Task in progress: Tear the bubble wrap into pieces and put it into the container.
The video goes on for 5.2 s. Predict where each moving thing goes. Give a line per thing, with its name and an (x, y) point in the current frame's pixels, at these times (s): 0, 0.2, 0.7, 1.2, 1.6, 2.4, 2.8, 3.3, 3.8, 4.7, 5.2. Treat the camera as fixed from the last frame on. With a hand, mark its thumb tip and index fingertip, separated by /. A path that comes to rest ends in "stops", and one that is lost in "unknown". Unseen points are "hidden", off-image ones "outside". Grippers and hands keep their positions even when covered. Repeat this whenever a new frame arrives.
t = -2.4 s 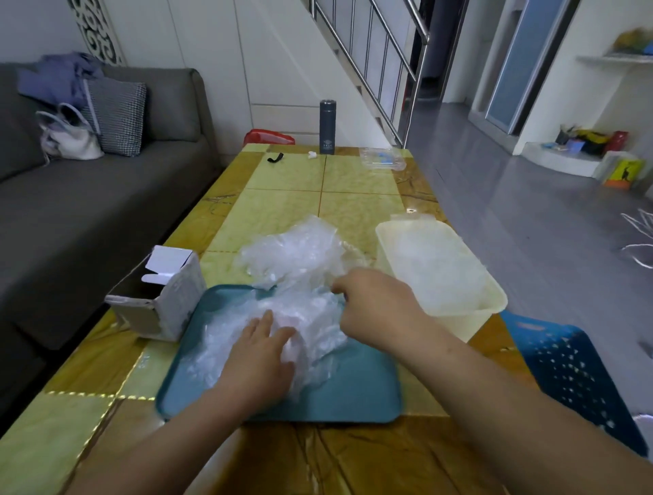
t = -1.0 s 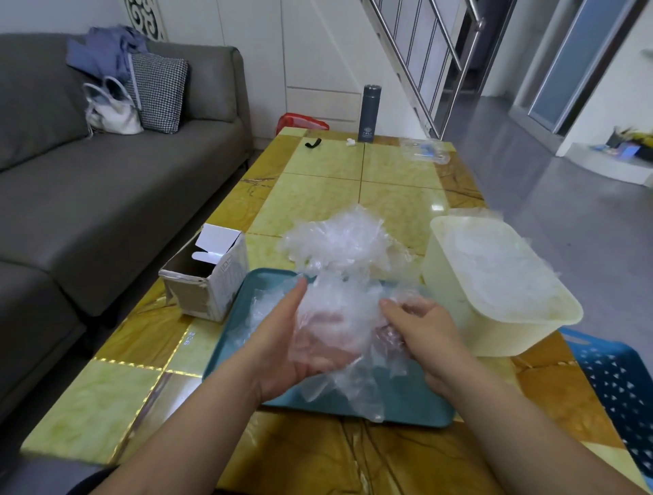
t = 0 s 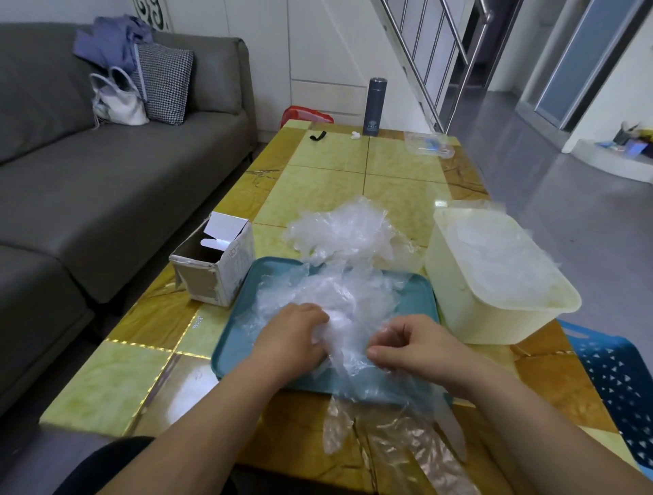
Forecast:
clear plastic glove: (398, 413) (402, 411) (388, 397) (394, 362) (456, 282) (489, 254) (484, 259) hidden hidden hidden hidden
clear plastic glove: (337, 311) (340, 311) (339, 354) (346, 344) (360, 334) (427, 309) (431, 305) (461, 302) (496, 296) (475, 260) hidden
left hand: (325, 342)/(327, 318) (330, 323)/(329, 324) (347, 332)/(338, 337) (352, 305)/(352, 305) (365, 290)/(365, 291) (423, 275)/(421, 273) (430, 265)/(428, 263) (448, 281)/(444, 282) (460, 266)/(453, 268) (458, 219)/(450, 214) (379, 286)/(371, 288)
right hand: (368, 355)/(371, 354) (372, 356)/(376, 360) (363, 350)/(366, 355) (388, 321)/(388, 330) (470, 248)/(469, 255) (490, 223)/(502, 201) (464, 261)/(457, 253) (472, 221)/(455, 249) (501, 239)/(498, 245) (456, 276)/(452, 259) (450, 259)/(445, 243)

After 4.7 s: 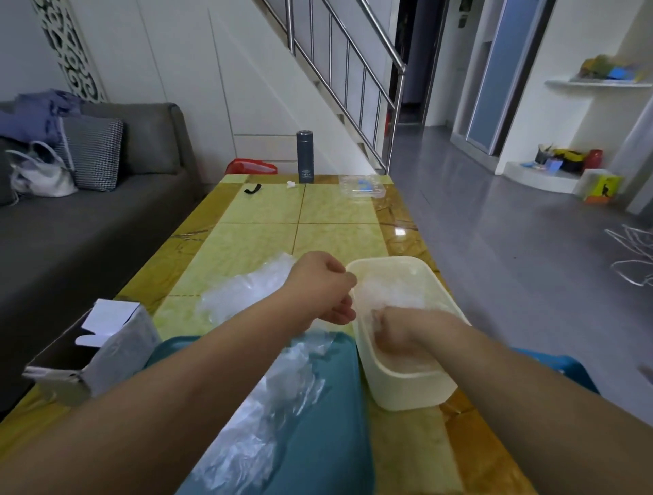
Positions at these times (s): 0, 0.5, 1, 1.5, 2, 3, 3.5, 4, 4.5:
clear plastic glove: hidden hidden (245, 418) (217, 428) (245, 426) (307, 468) (259, 473) (257, 454) (248, 454)
left hand: (351, 280)/(346, 275) (273, 370)/(264, 373) (236, 416)/(237, 420) (206, 373)/(212, 401) (194, 412)/(221, 416) (223, 422)/(230, 407) (203, 387)/(197, 395) (210, 386)/(217, 393) (220, 392)/(228, 382)
right hand: (374, 333)/(373, 311) (337, 332)/(335, 313) (282, 432)/(268, 390) (222, 416)/(237, 395) (291, 367)/(288, 405) (288, 397)/(287, 405) (246, 421)/(236, 437) (276, 396)/(263, 405) (275, 413)/(266, 424)

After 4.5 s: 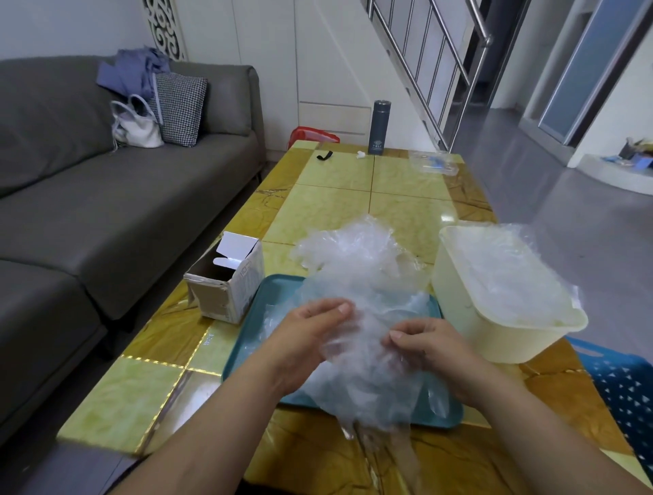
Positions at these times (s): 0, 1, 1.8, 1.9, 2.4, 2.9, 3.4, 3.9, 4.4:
clear plastic glove: (369, 362) (464, 270) (508, 281) (507, 288) (481, 283) hidden hidden hidden hidden
clear plastic glove: hidden hidden hidden hidden hidden (375, 356) (376, 306) (365, 320) (386, 408)
left hand: (352, 310)/(353, 305) (472, 235)/(485, 239) (491, 257)/(486, 258) (493, 263)/(483, 252) (450, 246)/(462, 239) (388, 375)/(386, 373) (328, 257)/(342, 270) (301, 327)/(289, 303) (375, 381)/(367, 382)
right hand: (389, 337)/(381, 344) (520, 229)/(523, 242) (547, 232)/(522, 213) (514, 265)/(491, 240) (464, 300)/(457, 286) (445, 293)/(415, 270) (382, 391)/(389, 301) (393, 333)/(393, 339) (409, 345)/(408, 360)

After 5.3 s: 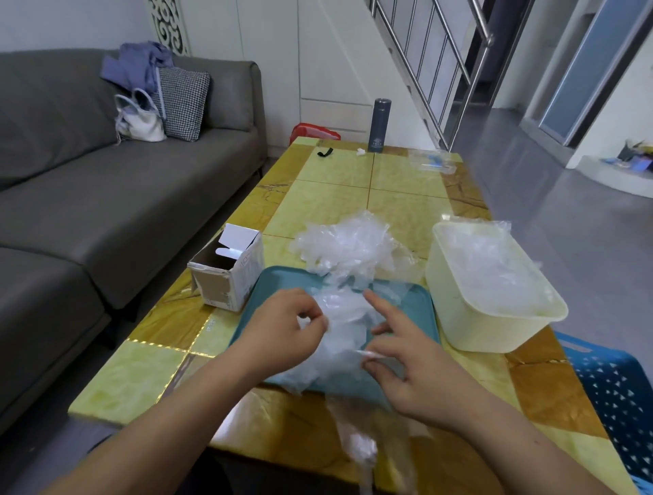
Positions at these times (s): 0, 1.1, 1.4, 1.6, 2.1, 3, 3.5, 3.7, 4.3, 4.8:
clear plastic glove: (367, 403) (391, 362) (381, 347) (377, 357) (353, 377) (474, 278) (514, 276) (509, 277) (480, 274) hidden
left hand: (326, 317)/(321, 326) (348, 311)/(330, 307) (313, 283)/(295, 281) (310, 300)/(295, 283) (335, 297)/(343, 304) (456, 268)/(460, 269) (500, 233)/(492, 229) (493, 245)/(489, 241) (463, 243)/(460, 229) (395, 364)/(379, 351)
right hand: (362, 368)/(366, 374) (406, 333)/(411, 351) (400, 325)/(400, 333) (386, 333)/(393, 345) (358, 349)/(351, 352) (523, 223)/(515, 234) (525, 245)/(531, 231) (560, 244)/(547, 219) (454, 290)/(450, 286) (447, 281)/(447, 272)

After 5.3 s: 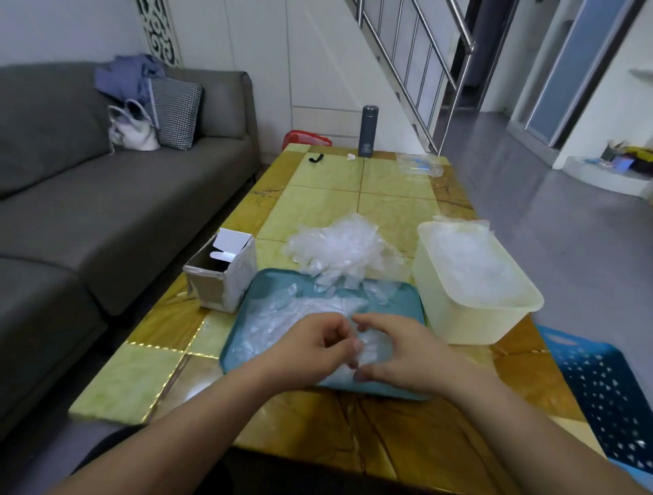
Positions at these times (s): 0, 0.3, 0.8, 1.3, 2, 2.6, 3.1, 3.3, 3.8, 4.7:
clear plastic glove: (362, 352) (370, 363) (364, 337) (337, 343) (385, 321) (427, 261) (479, 270) (471, 274) (458, 268) hidden
left hand: (357, 340)/(351, 348) (285, 356)/(278, 340) (306, 295)/(296, 313) (322, 293)/(333, 314) (338, 294)/(343, 301) (422, 229)/(455, 229) (462, 234)/(460, 228) (458, 240)/(459, 237) (454, 232)/(455, 220) (311, 381)/(300, 368)
right hand: (351, 374)/(346, 320) (348, 323)/(355, 340) (353, 311)/(348, 317) (359, 312)/(352, 315) (426, 271)/(419, 278) (471, 220)/(471, 228) (495, 239)/(499, 227) (494, 237)/(487, 222) (439, 286)/(437, 278) (360, 334)/(332, 316)

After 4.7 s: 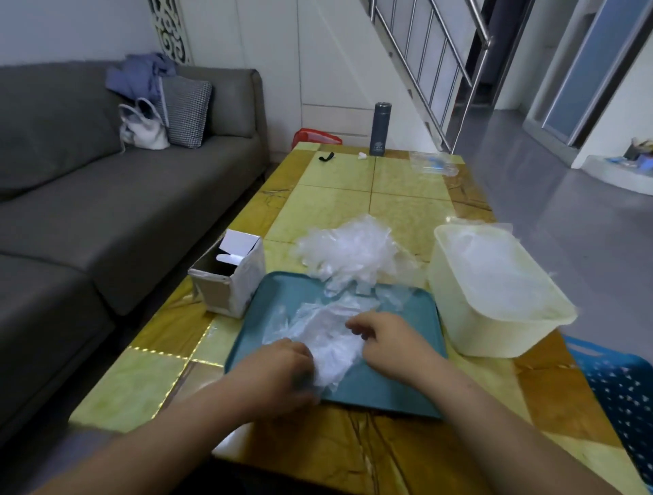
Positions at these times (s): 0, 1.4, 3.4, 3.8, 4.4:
clear plastic glove: (329, 342) (400, 373) (529, 238) (508, 274) (480, 271)
left hand: (322, 396)/(311, 380) (329, 361)/(326, 359) (503, 212)/(497, 212) (472, 254)/(474, 249) (465, 234)/(468, 221)
right hand: (375, 346)/(345, 325) (371, 333)/(386, 334) unknown

